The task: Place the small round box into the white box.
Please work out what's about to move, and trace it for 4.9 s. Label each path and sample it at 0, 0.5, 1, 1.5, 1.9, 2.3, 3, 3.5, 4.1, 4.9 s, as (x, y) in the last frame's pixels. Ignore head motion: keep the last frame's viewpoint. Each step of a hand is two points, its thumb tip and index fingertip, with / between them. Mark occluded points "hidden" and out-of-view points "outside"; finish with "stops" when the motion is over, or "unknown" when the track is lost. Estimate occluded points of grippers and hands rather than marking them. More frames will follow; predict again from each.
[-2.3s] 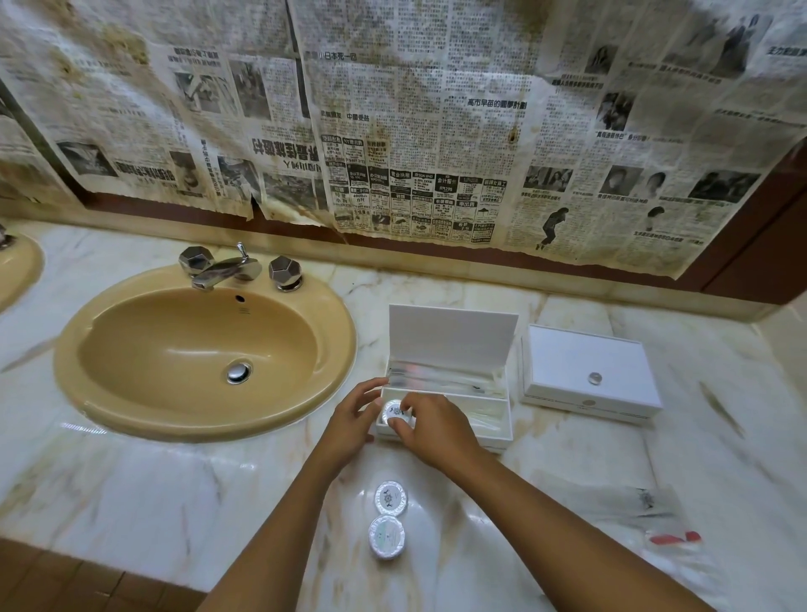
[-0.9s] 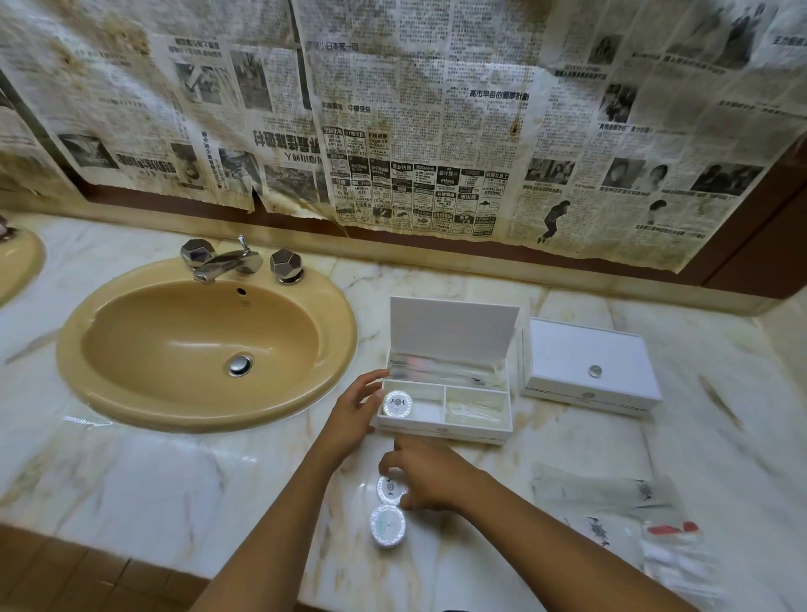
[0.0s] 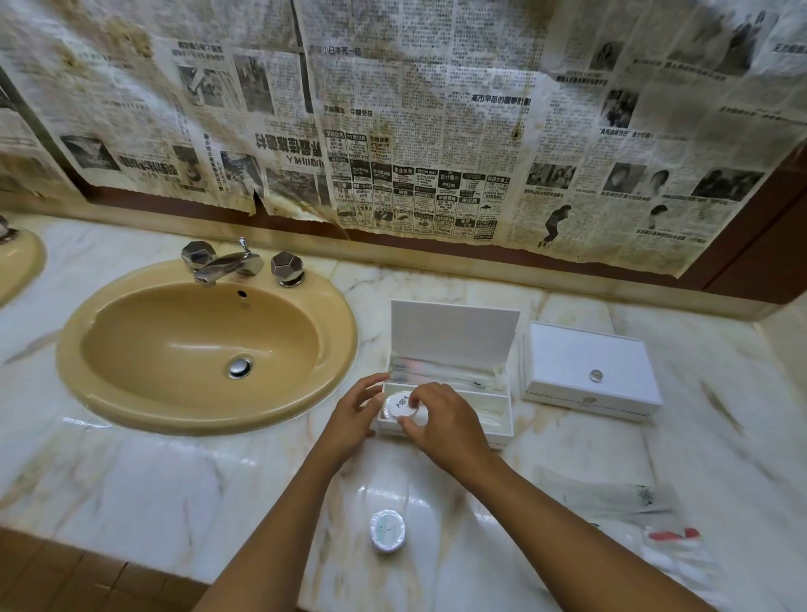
small round white box: (387, 529) (387, 529) (387, 529) (387, 529) (378, 529) (385, 484) (390, 440) hidden hidden (428, 417)
right hand: (402, 419)/(414, 409) (401, 412)/(404, 404) (395, 443)/(386, 440) (371, 561)/(359, 505) (391, 529)/(377, 508) (394, 494)/(382, 465) (387, 446)/(377, 418) (417, 407)/(427, 397) (432, 406)/(428, 399) (377, 466)/(378, 449)

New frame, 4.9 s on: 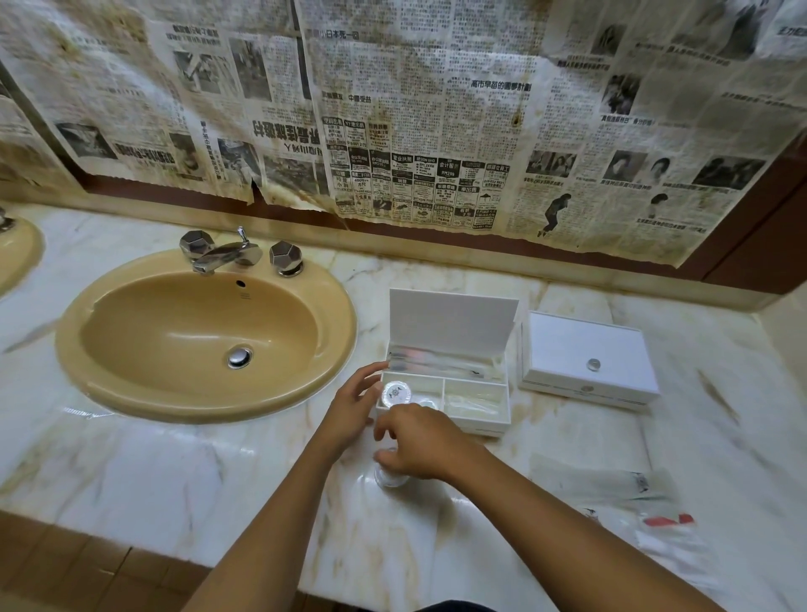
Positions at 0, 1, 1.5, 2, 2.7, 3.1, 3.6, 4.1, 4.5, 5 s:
small round white box: (390, 473) (409, 392) hidden hidden hidden (425, 404) (425, 404) hidden hidden hidden
small round white box: hidden (391, 465) (391, 465) (391, 465) (391, 465) (391, 465) (385, 460) (415, 385) (418, 389) (422, 394)
right hand: (376, 452)/(376, 437) (400, 396)/(405, 382) (416, 396)/(425, 382) (427, 396)/(423, 387) (392, 390)/(386, 391) (377, 469)/(371, 442) (381, 471)/(372, 447) (410, 392)/(408, 370) (414, 396)/(423, 384) (422, 394)/(422, 382)

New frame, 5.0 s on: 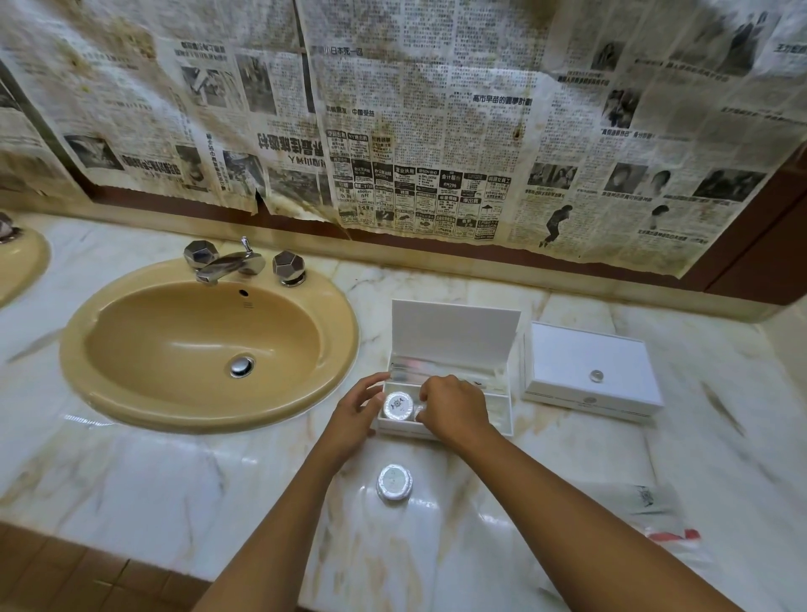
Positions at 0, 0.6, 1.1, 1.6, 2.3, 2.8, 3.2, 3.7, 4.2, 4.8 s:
small round white box: (395, 481) (395, 481) (388, 479) (395, 431) hidden hidden hidden (429, 410) (429, 410) hidden
small round white box: hidden hidden hidden (395, 482) (395, 482) (395, 482) (395, 482) (395, 482) (389, 482) (392, 415)
right hand: (424, 405)/(424, 393) (385, 444)/(378, 437) (385, 488)/(376, 460) (389, 433)/(384, 414) (423, 405)/(424, 401) (432, 403)/(426, 403) (431, 402)/(426, 404) (387, 436)/(377, 436) (388, 490)/(380, 457) (383, 421)/(381, 400)

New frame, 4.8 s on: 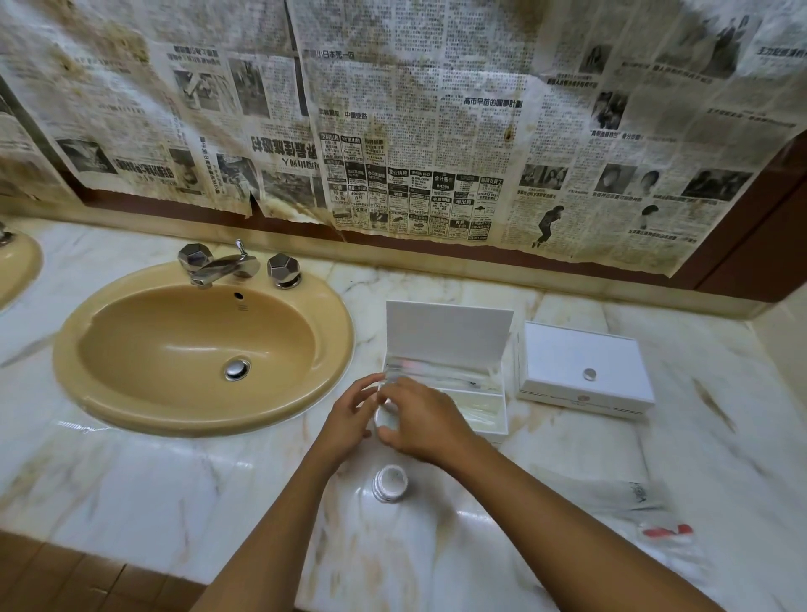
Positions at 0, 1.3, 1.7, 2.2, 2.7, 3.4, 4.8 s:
small round white box: (387, 415) hidden (423, 414) (423, 414) hidden hidden hidden
small round white box: (392, 481) (392, 481) (392, 481) (383, 482) (387, 420) hidden (424, 412)
right hand: (378, 422)/(376, 401) (401, 401)/(406, 401) (375, 466)/(369, 453) (383, 483)/(375, 458) (377, 421)/(380, 402) (410, 404)/(418, 397) (385, 482)/(377, 458)

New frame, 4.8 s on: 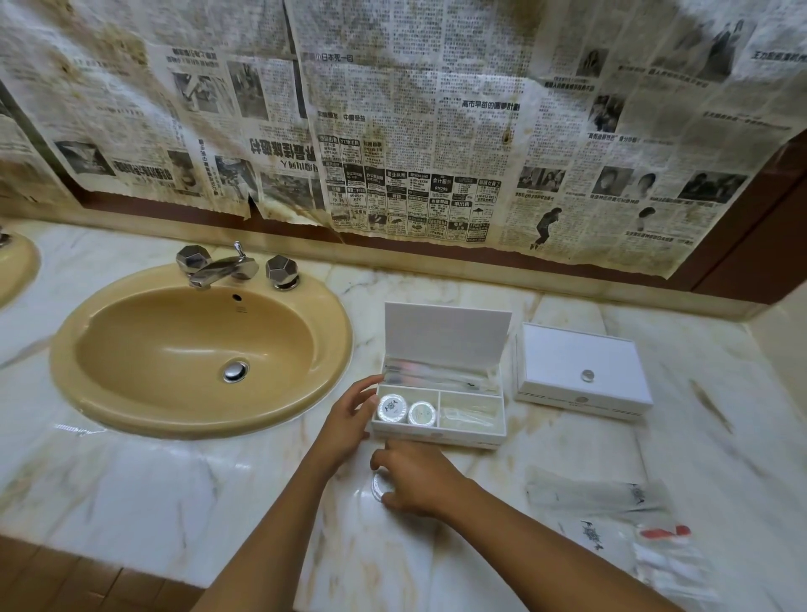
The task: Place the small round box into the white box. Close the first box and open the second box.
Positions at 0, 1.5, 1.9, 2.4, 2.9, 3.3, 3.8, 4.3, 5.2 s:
small round white box: (382, 482) hidden (422, 411) (422, 411) (422, 411) hidden hidden hidden hidden
small round white box: hidden (384, 487) (384, 487) (381, 487) (381, 471) (407, 405) (418, 408) stops
right hand: (384, 483)/(375, 460) (405, 405)/(413, 405) (381, 464)/(382, 455) (382, 496)/(378, 464) (379, 475)/(381, 453) (400, 420)/(410, 407) (408, 407)/(417, 404) (422, 336)/(426, 311) (448, 364)/(424, 361)

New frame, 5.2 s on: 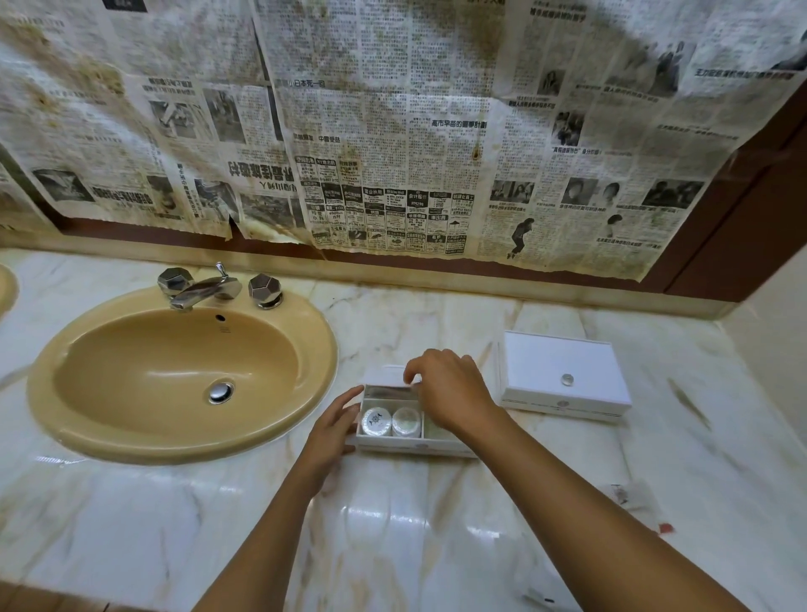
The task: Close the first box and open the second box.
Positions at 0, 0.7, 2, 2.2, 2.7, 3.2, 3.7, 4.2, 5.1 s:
white box with hinged lid: (422, 413) (422, 410) (416, 367) stops
white box with hinged lid: (562, 376) (562, 376) (562, 376) (562, 376) (562, 376) (562, 376) (560, 374) (566, 381) (443, 494)
left hand: (357, 406)/(365, 389) (363, 404)/(366, 387) (365, 353)/(373, 355) (365, 352)/(371, 355) (398, 326)/(391, 307) (520, 347)/(507, 331) (524, 351)/(518, 334) (515, 356)/(511, 338) (381, 474)/(380, 453)
right hand: (428, 375)/(405, 373) (417, 405)/(415, 385) (448, 355)/(478, 343) (448, 353)/(478, 342) (488, 327)/(509, 306) (565, 349)/(591, 332) (591, 363)/(616, 354) (604, 377)/(621, 355) (474, 492)/(490, 454)

